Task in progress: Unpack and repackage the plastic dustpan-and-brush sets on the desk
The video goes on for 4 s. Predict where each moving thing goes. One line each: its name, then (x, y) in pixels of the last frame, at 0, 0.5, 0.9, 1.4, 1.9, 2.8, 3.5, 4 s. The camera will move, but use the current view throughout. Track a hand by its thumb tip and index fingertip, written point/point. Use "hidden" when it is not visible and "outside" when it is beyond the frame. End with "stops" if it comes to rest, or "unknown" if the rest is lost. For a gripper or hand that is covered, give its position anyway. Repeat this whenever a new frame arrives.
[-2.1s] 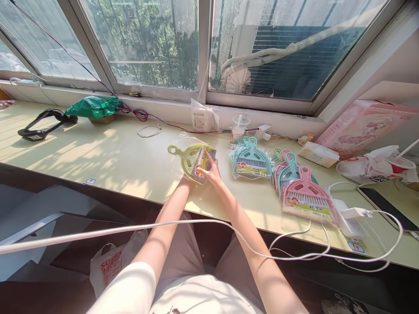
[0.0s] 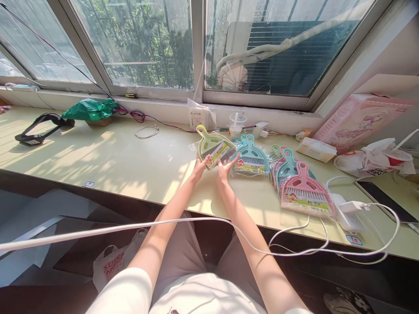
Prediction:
green dustpan: (213, 147) (215, 148) (206, 151) (184, 153) (189, 161) (194, 160) (194, 152) (212, 145)
green hand brush: (215, 150) (217, 151) (208, 154) (185, 155) (189, 161) (195, 162) (194, 155) (211, 148)
yellow paper label: (218, 154) (220, 157) (212, 159) (185, 160) (189, 166) (195, 168) (194, 159) (209, 156)
clear plastic bag: (213, 149) (215, 150) (207, 154) (183, 155) (189, 162) (194, 163) (194, 156) (211, 148)
left hand: (211, 155)/(208, 150) (213, 159)/(211, 155) (207, 163)/(206, 160) (179, 162)/(180, 160) unknown
right hand: (219, 157)/(237, 152) (220, 157)/(231, 151) (210, 158)/(223, 150) (205, 164)/(200, 154) (201, 162)/(202, 166) (205, 162)/(206, 155) (204, 160)/(207, 158) (223, 161)/(226, 154)

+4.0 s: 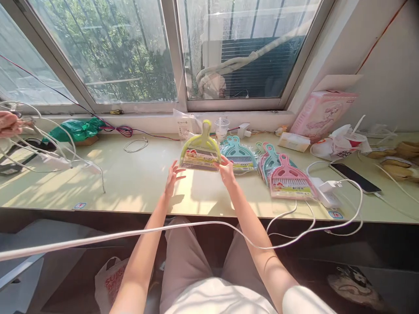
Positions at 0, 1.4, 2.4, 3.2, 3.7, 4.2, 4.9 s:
green dustpan: (202, 149) (238, 161) (240, 170) (247, 165) (197, 157) (177, 154) (182, 162)
green hand brush: (201, 152) (238, 163) (240, 174) (248, 168) (198, 160) (180, 155) (185, 163)
yellow paper label: (200, 160) (238, 167) (241, 180) (247, 176) (196, 169) (184, 159) (188, 166)
clear plastic bag: (201, 153) (237, 161) (240, 172) (245, 169) (192, 162) (168, 152) (152, 159)
right hand: (213, 163)/(215, 156) (251, 167)/(253, 160) (254, 169)/(250, 163) (266, 154)/(263, 156) (211, 148)/(209, 147) (188, 165)/(189, 167) (190, 167)/(193, 164)

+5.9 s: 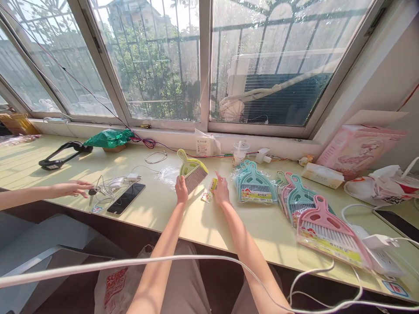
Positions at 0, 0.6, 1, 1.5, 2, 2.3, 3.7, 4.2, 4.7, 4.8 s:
green dustpan: (192, 170) (206, 178) (186, 171) (204, 186) (201, 174) (203, 180) (189, 176) (210, 183) (209, 181) (207, 179)
green hand brush: (194, 174) (212, 177) (214, 181) (222, 212) (207, 185) (203, 182) (191, 179) (210, 186) (209, 184) (208, 182)
left hand: (183, 174)/(187, 177) (197, 180)/(198, 177) (171, 175)/(177, 178) (194, 182)/(191, 182) (192, 174)/(191, 173) (200, 179)/(197, 175) (187, 176)/(183, 175) (206, 183)/(205, 181) unknown
right hand: (214, 190)/(214, 175) (212, 177)/(211, 177) (213, 176)/(214, 179) (226, 200)/(224, 200) (211, 179)/(214, 181) (207, 170)/(210, 165) (214, 186)/(213, 185) (209, 183)/(208, 188) (213, 185)/(213, 181) (215, 185)/(214, 182)

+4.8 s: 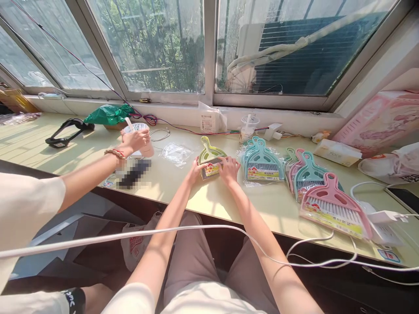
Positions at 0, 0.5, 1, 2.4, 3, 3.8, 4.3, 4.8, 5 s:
green dustpan: (211, 156) (213, 157) (207, 153) (209, 168) (212, 161) (216, 151) (203, 157) (217, 147) (223, 146)
green hand brush: (211, 160) (213, 161) (209, 157) (211, 169) (213, 163) (217, 154) (205, 160) (218, 150) (224, 149)
yellow paper label: (212, 169) (211, 170) (211, 161) (215, 170) (215, 165) (218, 159) (210, 167) (221, 157) (226, 156)
clear plastic bag: (177, 154) (177, 154) (177, 154) (180, 156) (197, 150) (216, 146) (211, 148) (230, 140) (233, 145)
left hand: (210, 163)/(205, 157) (212, 166)/(206, 157) (205, 160)/(199, 152) (184, 158)/(188, 158) (199, 157)/(201, 153) (203, 156)/(212, 158) (205, 151)/(217, 150) unknown
right hand: (219, 162)/(217, 159) (217, 164)/(214, 162) (218, 160)/(221, 157) (218, 169)/(219, 167) (216, 164)/(218, 164) (218, 160)/(222, 160) (210, 165)/(211, 162) (222, 155)/(222, 157) (227, 154)/(227, 157)

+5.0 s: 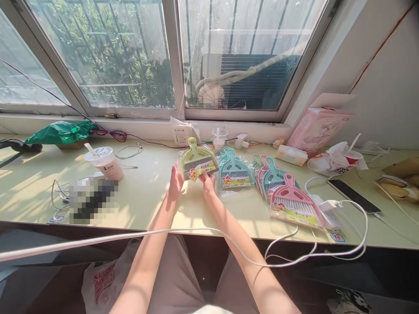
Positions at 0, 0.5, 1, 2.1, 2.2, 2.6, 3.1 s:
green dustpan: (198, 160) (197, 161) (198, 161) (194, 169) (194, 171) (178, 171) (177, 175)
green hand brush: (198, 162) (198, 163) (199, 163) (195, 171) (196, 173) (179, 172) (177, 177)
yellow paper label: (201, 169) (201, 170) (202, 169) (198, 176) (199, 178) (183, 176) (179, 180)
clear plastic bag: (198, 161) (197, 164) (198, 163) (194, 172) (195, 174) (178, 173) (176, 178)
left hand: (179, 164)/(183, 159) (191, 170)/(174, 164) (193, 172)/(186, 164) (190, 177)/(192, 176) (192, 182)/(193, 178) (173, 179)/(173, 175) (172, 183)/(176, 180)
right hand: (202, 167)/(203, 170) (202, 168)/(202, 168) (205, 167)/(204, 170) (202, 172)/(201, 175) (202, 172)/(201, 175) (187, 179)/(187, 179) (194, 177)/(194, 179)

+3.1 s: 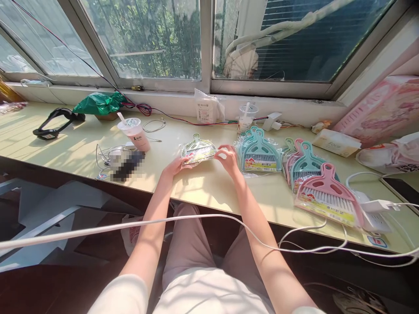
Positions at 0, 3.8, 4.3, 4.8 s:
green dustpan: (198, 150) (192, 139) (192, 139) hidden
green hand brush: (198, 152) (192, 142) (192, 142) hidden
clear plastic bag: (197, 153) (189, 141) (189, 141) hidden
teal dustpan and brush set: (259, 153) (218, 142) (222, 142) (201, 140)
yellow paper label: (261, 165) (225, 153) (228, 153) (221, 170)
clear plastic bag: (259, 155) (214, 142) (169, 139) (169, 139)
left hand: (192, 158)/(196, 155) (202, 137)/(207, 139) (178, 135)/(186, 135) (188, 136)/(191, 136)
right hand: (214, 154)/(215, 157) (228, 151)/(233, 150) (230, 150)/(234, 149) (224, 164)/(221, 153)

